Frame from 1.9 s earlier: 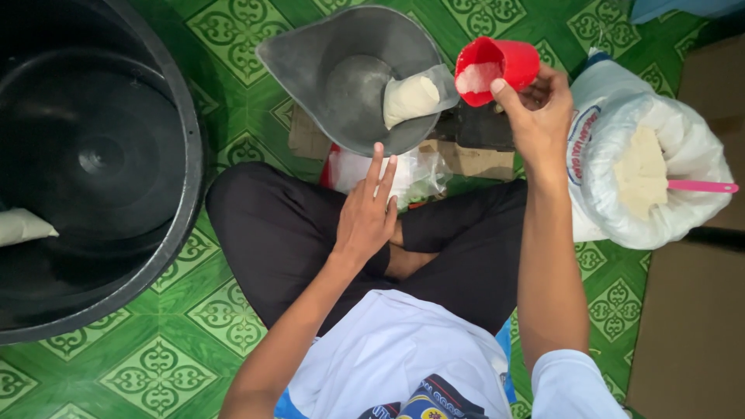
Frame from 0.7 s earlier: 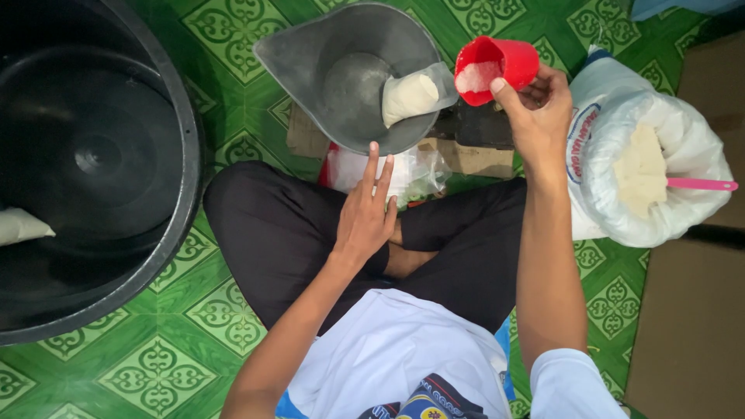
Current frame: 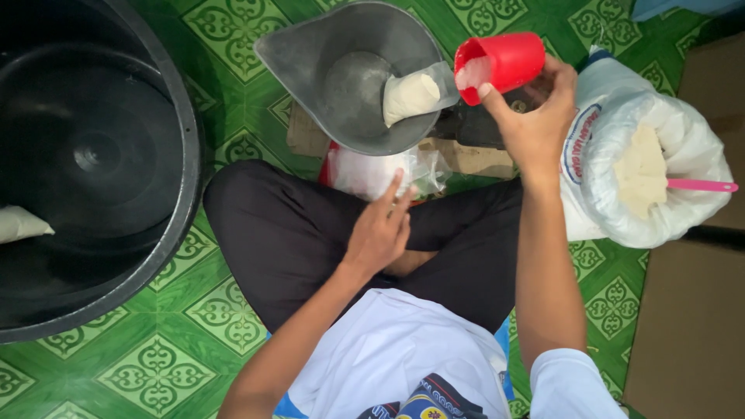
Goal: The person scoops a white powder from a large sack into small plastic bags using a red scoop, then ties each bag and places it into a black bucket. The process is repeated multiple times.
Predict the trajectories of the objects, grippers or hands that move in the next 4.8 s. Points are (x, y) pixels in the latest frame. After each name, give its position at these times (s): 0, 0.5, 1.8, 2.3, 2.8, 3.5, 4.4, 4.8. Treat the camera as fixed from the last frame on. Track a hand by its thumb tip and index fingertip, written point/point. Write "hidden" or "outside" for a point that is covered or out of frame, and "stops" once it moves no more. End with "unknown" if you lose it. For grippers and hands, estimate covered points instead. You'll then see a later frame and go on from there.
red plastic scoop cup: (501, 64) (487, 61) (496, 67) (496, 66) (497, 67) (498, 67) (510, 74) (576, 105)
left hand: (405, 213)/(412, 187) (411, 243)/(421, 233) (407, 239)/(417, 229) (407, 238)/(417, 230) (406, 239)/(416, 230) (407, 238)/(417, 229) (403, 236)/(410, 227) (394, 241)/(397, 231)
right hand: (485, 86)/(536, 59) (459, 89)/(525, 59) (501, 83)/(527, 64) (500, 82)/(526, 64) (501, 82)/(526, 65) (501, 83)/(527, 66) (519, 88)/(540, 74) (587, 119)/(607, 110)

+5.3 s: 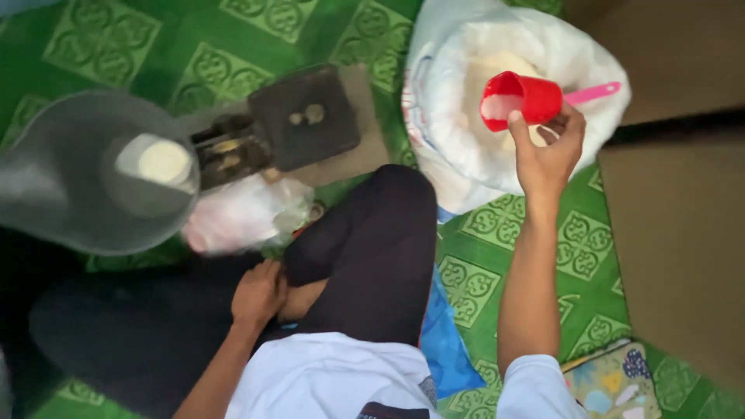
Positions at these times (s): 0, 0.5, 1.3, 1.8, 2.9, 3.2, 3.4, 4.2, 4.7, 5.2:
red plastic scoop cup: (520, 100) (541, 89) (508, 103) (508, 103) (508, 103) (508, 103) (508, 103) (508, 103) (508, 103) hidden
small plastic bag of white powder: (161, 162) (161, 162) (161, 162) (161, 162) (173, 160) (169, 160) (155, 170) outside (52, 395) outside
left hand: (282, 279)/(279, 272) (282, 276)/(282, 269) (287, 275)/(290, 267) (127, 225)/(113, 213) (131, 175)/(113, 154) (124, 176)/(102, 153) (100, 182)/(82, 161) outside outside outside
right hand: (511, 116)/(556, 105) (512, 114)/(588, 76) (459, 153)/(528, 120) (263, 142)/(267, 124) (182, 153)/(195, 158) (177, 152)/(193, 155) (149, 157)/(167, 159) outside outside/(28, 414) outside

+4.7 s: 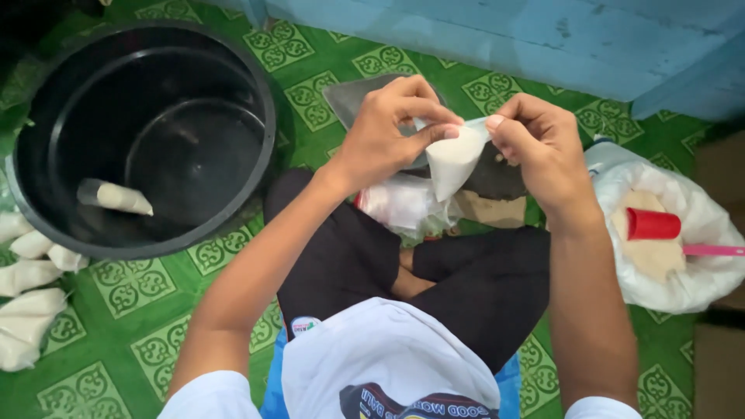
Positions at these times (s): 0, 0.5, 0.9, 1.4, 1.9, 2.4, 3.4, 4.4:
small plastic bag of white powder: (454, 157) (474, 227) (396, 244) (226, 266) (109, 227) (78, 159) (113, 162) (106, 165)
left hand: (460, 130)/(461, 126) (503, 195)/(495, 200) (400, 203)/(404, 212) (186, 242)/(177, 231) (2, 255)/outside (181, 333)/(168, 353) stops
right hand: (492, 121)/(498, 140) (541, 181)/(552, 207) (425, 226)/(426, 198) (233, 228)/(269, 228) (101, 197)/(101, 197) (65, 133)/(68, 133) (109, 150)/(109, 153) (92, 149)/(99, 150)

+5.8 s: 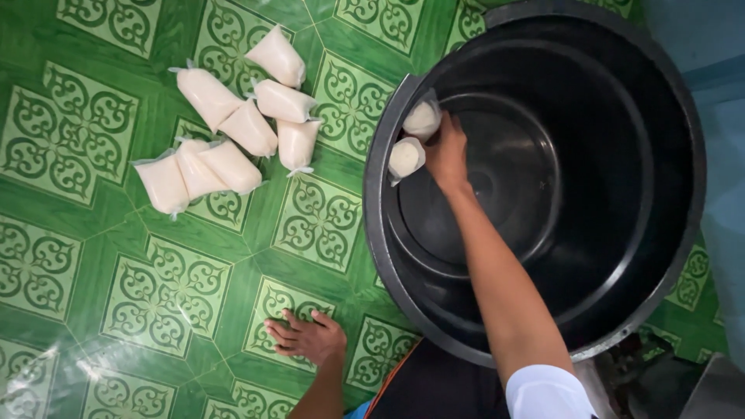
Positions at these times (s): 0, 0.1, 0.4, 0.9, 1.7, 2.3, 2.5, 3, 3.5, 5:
left hand: (311, 309)/(281, 311) (311, 310)/(280, 311) (311, 310)/(282, 309) (315, 316)/(286, 314) (325, 307)/(281, 311) (330, 334)/(293, 318) (328, 332)/(290, 311) (334, 349)/(280, 310) (334, 355)/(282, 316) outside
right hand: (410, 136)/(431, 120) (413, 138)/(432, 118) (431, 150)/(452, 106) (486, 244)/(498, 212) outside outside outside outside outside outside

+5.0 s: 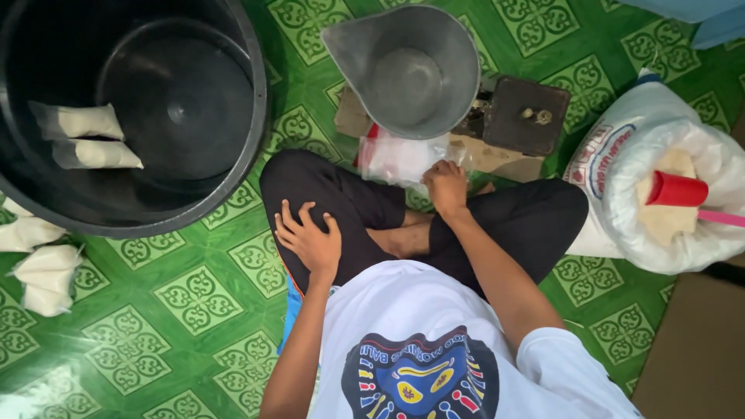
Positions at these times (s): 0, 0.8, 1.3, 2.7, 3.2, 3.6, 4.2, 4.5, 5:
red plastic scoop cup: (678, 190) (678, 190) (678, 190) (678, 190) (678, 190) (677, 185) (712, 198) (688, 207) (697, 204)
small clear plastic bag: hidden (463, 206) (488, 203) (564, 193) (640, 206) (653, 205) (679, 187) (690, 179) (703, 180)
left hand: (324, 219)/(311, 207) (459, 232)/(443, 218) (487, 220)/(488, 200) (557, 192)/(568, 182) (626, 208)/(637, 196) (642, 202)/(651, 189) (672, 181)/(682, 170) (683, 179)/(690, 166) (696, 172)/(705, 160)
right hand: (425, 177)/(427, 180) (468, 196)/(471, 197) (492, 190)/(505, 207) (575, 191)/(583, 185) (650, 209)/(665, 203) (672, 196)/(720, 191) (704, 201)/outside (681, 207)/(717, 222) (704, 204)/(719, 217)

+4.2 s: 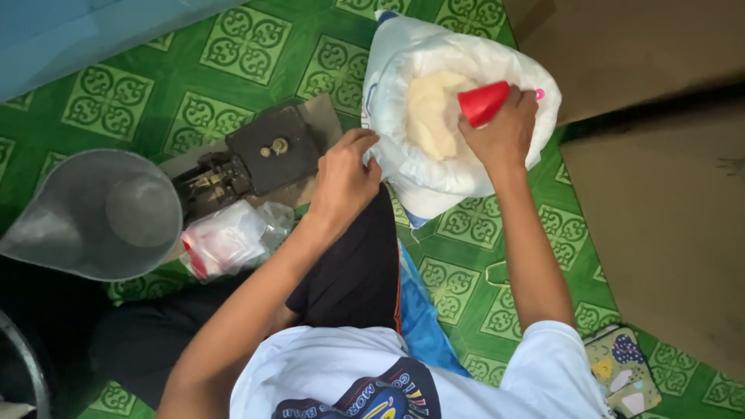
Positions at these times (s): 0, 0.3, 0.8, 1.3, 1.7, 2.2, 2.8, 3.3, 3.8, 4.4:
red plastic scoop cup: (483, 102) (478, 119) (485, 110) (486, 98) (465, 105) (459, 104) (450, 93) (442, 93) (467, 101) (472, 114)
small clear plastic bag: (385, 155) (390, 140) (412, 125) (430, 117) (426, 116) (422, 119) hidden hidden (421, 128) (415, 124)
left hand: (370, 157)/(378, 137) (380, 147)/(383, 127) (397, 126)/(403, 105) (416, 127)/(418, 103) (419, 127)/(420, 102) (420, 129)/(417, 102) (414, 118)/(403, 121) (414, 123)/(403, 124) (402, 131)/(406, 99) (408, 137)/(406, 107)
right hand: (465, 119)/(509, 92) (459, 133)/(497, 124) (472, 119)/(502, 114) (491, 100)/(509, 103) (454, 108)/(495, 98) (430, 114)/(489, 93) (415, 108)/(482, 91) (406, 107)/(472, 89) (465, 94)/(487, 113) (451, 123)/(495, 110)

